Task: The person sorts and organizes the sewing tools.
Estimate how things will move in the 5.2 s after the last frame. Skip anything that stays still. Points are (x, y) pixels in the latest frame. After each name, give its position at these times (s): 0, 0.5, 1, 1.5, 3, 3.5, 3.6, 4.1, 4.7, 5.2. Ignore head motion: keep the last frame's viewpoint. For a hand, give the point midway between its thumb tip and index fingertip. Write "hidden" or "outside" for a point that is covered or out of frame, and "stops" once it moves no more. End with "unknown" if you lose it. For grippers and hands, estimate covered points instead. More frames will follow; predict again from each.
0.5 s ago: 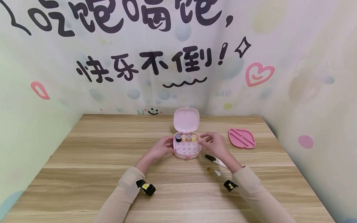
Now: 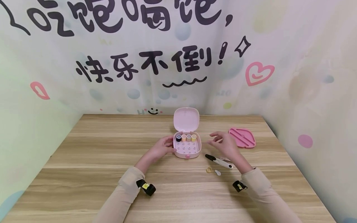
right hand: (208, 138) (218, 138) (226, 138) (236, 138) (246, 139) (244, 138) stops

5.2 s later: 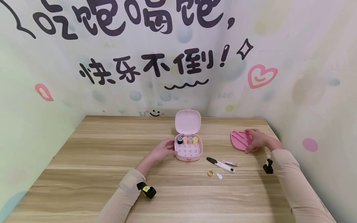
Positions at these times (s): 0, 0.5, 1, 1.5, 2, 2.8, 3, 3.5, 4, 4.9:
pink divided insert tray: (244, 141) (244, 141) (242, 141) (238, 142) (235, 143) (225, 145) (223, 146) (215, 146) (210, 145) (199, 145)
right hand: (245, 141) (245, 141) (243, 141) (240, 143) (237, 144) (227, 146) (225, 146) (218, 146) (212, 145) (203, 144)

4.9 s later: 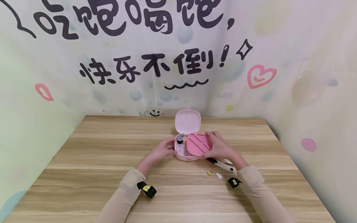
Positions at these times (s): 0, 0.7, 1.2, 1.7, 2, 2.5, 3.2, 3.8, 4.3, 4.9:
pink divided insert tray: (199, 144) (192, 144) (189, 144) stops
right hand: (203, 144) (196, 144) (193, 144) (192, 143) (191, 143) (191, 143) (191, 143) (191, 144) (193, 144) (201, 142)

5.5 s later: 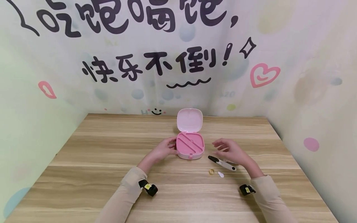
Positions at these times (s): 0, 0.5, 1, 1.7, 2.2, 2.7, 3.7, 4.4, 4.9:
small slim white sewing tool: (230, 162) (230, 162) (230, 162) (230, 162) (230, 162) (231, 162) (229, 157) (217, 149) (208, 146)
right hand: (213, 148) (223, 154) (226, 156) (229, 158) (232, 161) (232, 163) (230, 160) (218, 152) (210, 149)

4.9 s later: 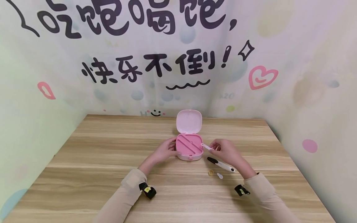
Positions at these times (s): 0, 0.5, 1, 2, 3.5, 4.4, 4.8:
small slim white sewing tool: (208, 147) (200, 144) (193, 143) (184, 145) stops
right hand: (209, 150) (202, 147) (195, 145) (186, 147) (191, 149) (201, 154) (207, 160)

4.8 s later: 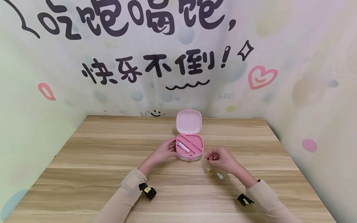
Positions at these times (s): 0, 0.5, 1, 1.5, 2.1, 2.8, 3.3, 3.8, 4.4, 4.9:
gold thimble ring: (211, 172) (211, 172) (211, 172) (211, 173) (210, 166) (203, 157) (195, 151) (187, 149) (183, 149) (182, 150)
right hand: (206, 160) (209, 167) (209, 172) (210, 174) (208, 167) (201, 157) (194, 153) (188, 150) (183, 150) (182, 151)

